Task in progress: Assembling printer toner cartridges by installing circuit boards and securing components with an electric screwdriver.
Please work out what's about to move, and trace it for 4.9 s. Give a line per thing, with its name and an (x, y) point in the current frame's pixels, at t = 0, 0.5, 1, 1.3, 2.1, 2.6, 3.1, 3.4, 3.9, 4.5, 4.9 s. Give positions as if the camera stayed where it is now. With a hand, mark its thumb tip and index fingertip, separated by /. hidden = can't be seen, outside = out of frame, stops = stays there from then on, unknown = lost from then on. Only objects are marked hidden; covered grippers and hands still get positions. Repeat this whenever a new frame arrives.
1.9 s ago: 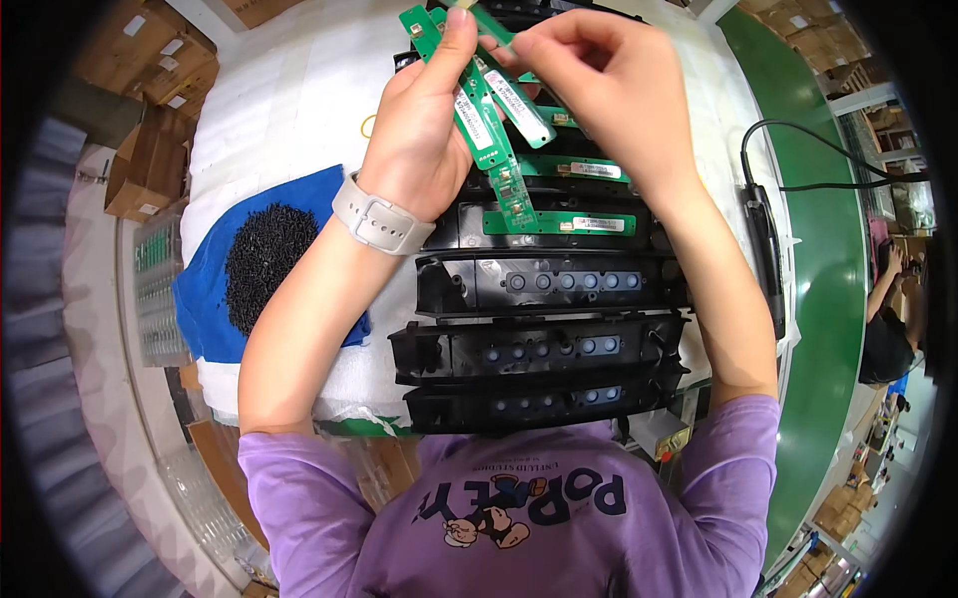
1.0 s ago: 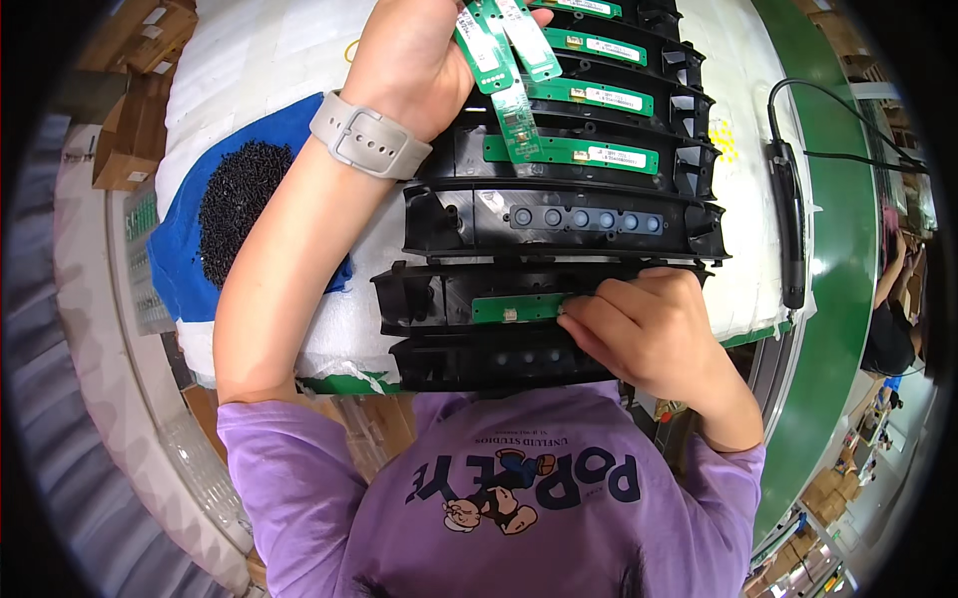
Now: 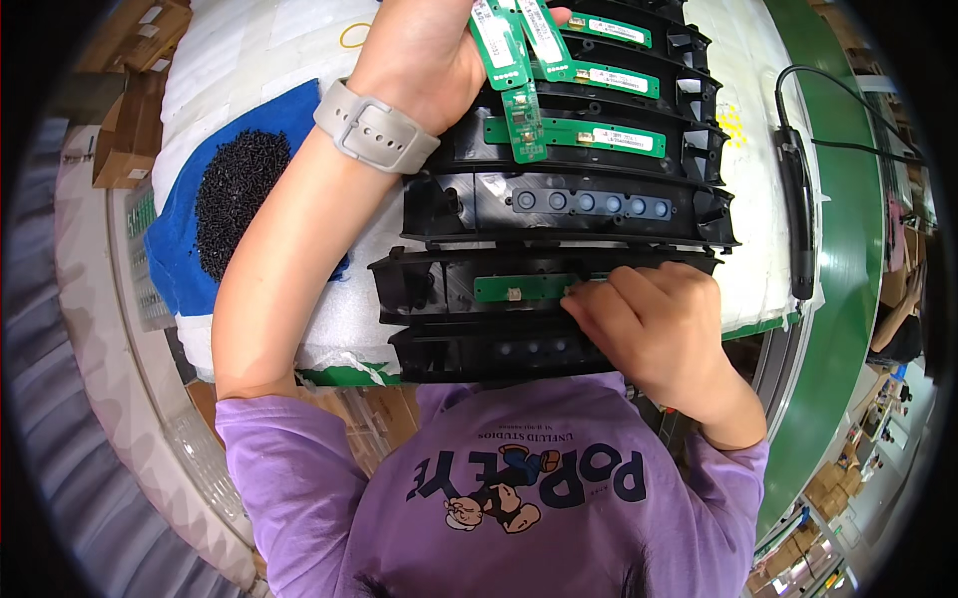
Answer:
green circuit board: (534, 18) (587, 25) (589, 28) outside (593, 208) stops
green circuit board: (516, 82) (546, 81) (537, 89) (508, 69) (450, 40) (471, 35) (454, 22) (571, 71) (568, 359) (562, 346) (567, 343)
green circuit board: (491, 27) (523, 24) (521, 19) outside outside outside outside outside (483, 59) (497, 67) (513, 54)
right hand: (581, 309)/(603, 308) (650, 70)/(628, 17) (614, 40)/outside outside (616, 210)/(624, 200) (614, 206)/(623, 197) (530, 82)/(537, 42) (604, 104)/(596, 84) (597, 377)/(605, 370) (582, 359)/(586, 354) (586, 355)/(595, 359)

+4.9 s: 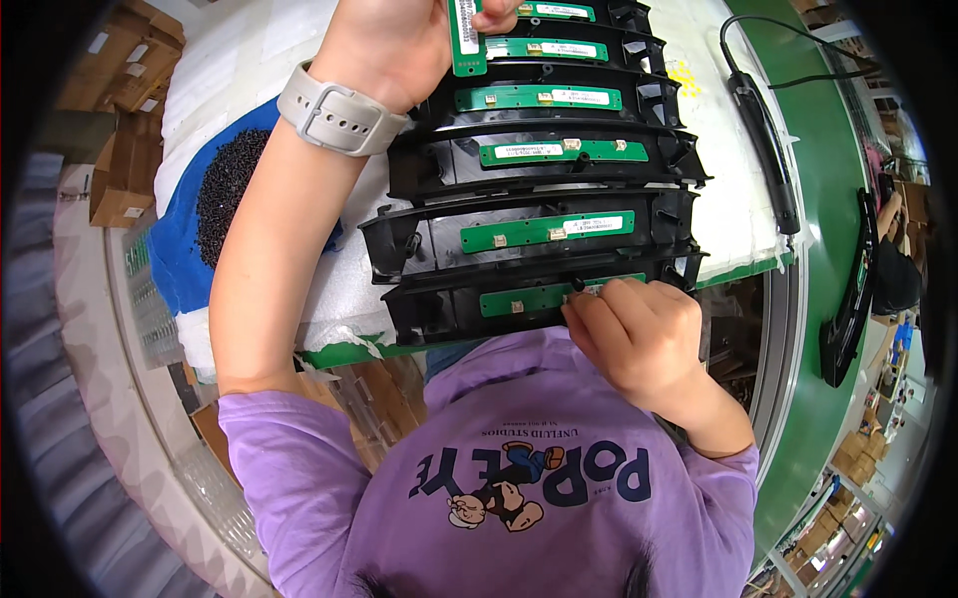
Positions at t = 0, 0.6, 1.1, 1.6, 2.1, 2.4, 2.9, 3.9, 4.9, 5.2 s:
green circuit board: (465, 22) (479, 33) (513, 7) (543, 24) outside outside stops
left hand: outside outside outside outside outside outside (500, 2)/outside (505, 15)/(505, 6) (511, 23)/(517, 15) (519, 23)/(519, 13)
right hand: (583, 307)/(591, 306) (592, 316)/(598, 316) (628, 207)/(649, 180) (561, 50)/(581, 24) outside outside stops

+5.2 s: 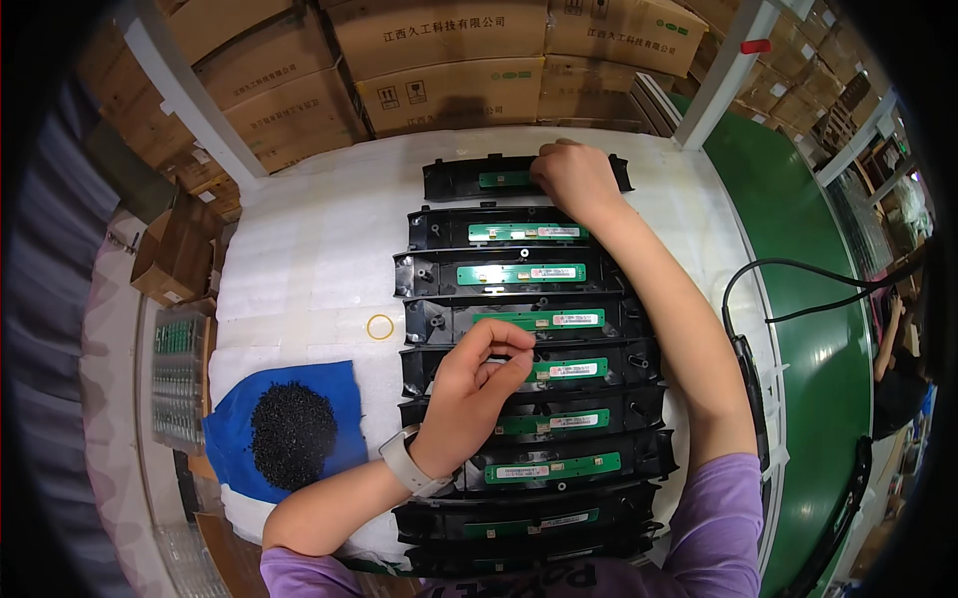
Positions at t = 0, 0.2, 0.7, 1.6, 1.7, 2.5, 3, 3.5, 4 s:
left hand: (529, 361)/(532, 343) (527, 363)/(530, 345) (526, 365)/(530, 345) (508, 217)/(505, 192) (506, 217)/(503, 194) (500, 219)/(499, 188) (503, 203)/(498, 175) (496, 214)/(497, 193) (502, 200)/(497, 185)
right hand: (547, 177)/(547, 178) (540, 170)/(537, 166) (547, 191)/(534, 180) (562, 196)/(568, 188) (559, 198)/(566, 188) (559, 199)/(561, 184) (555, 196)/(558, 183) (554, 195)/(557, 181) (569, 182)/(567, 171)

